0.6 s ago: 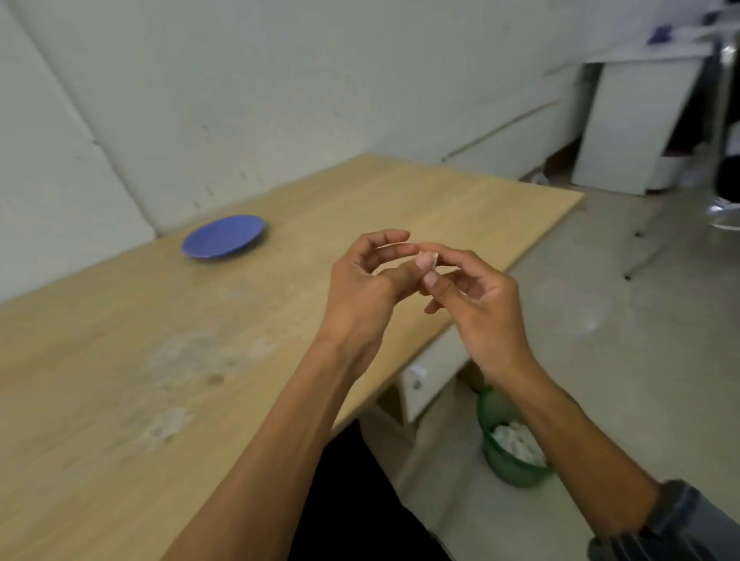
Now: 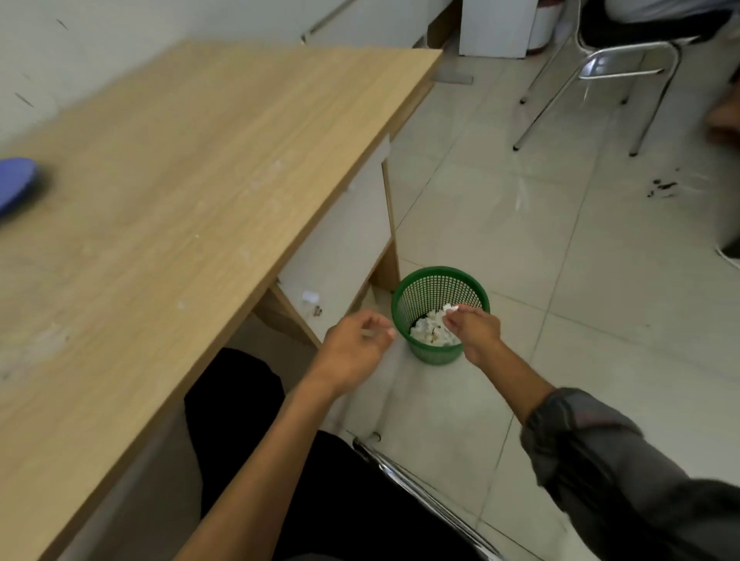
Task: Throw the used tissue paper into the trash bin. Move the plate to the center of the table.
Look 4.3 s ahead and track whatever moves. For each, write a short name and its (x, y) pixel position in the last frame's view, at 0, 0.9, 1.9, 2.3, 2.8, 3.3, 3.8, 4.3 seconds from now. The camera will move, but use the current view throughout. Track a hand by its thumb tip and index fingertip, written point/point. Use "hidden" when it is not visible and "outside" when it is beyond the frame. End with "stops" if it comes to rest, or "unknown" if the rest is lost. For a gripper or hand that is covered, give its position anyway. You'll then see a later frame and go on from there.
blue plate: (9, 183) (9, 183) outside outside outside outside outside outside
left hand: (394, 327)/(395, 327) (295, 107)/(304, 124) outside outside outside outside outside outside
right hand: (444, 316)/(450, 313) (349, 78)/(340, 62) (5, 176)/(20, 186) (19, 188)/(17, 185) outside outside outside outside

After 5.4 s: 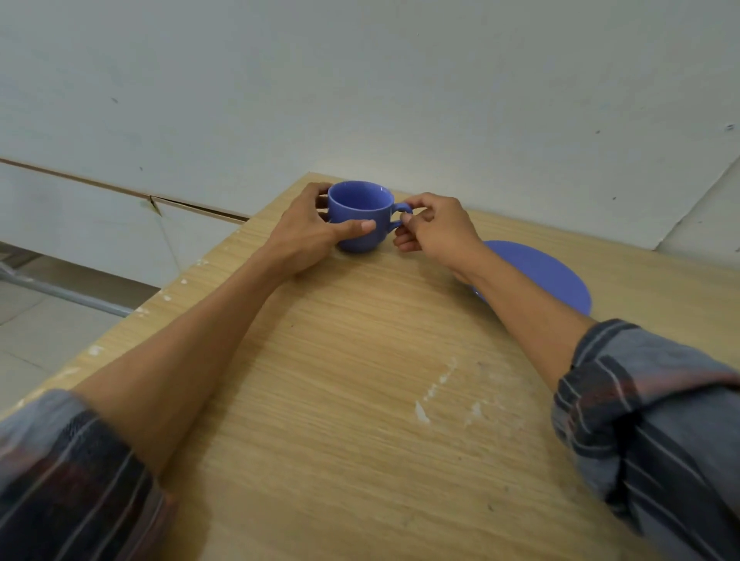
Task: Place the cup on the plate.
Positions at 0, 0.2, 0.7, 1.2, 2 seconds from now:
blue cup: (361, 215) (391, 207) (542, 241) (537, 255) (538, 258)
left hand: (374, 222)/(343, 185) (407, 213)/(373, 172) (567, 252)/(519, 204) (558, 267)/(517, 219) (555, 275)/(514, 224)
right hand: (407, 215)/(398, 211) (442, 210)/(431, 203) (598, 246)/(585, 232) (589, 260)/(582, 247) (585, 262)/(580, 254)

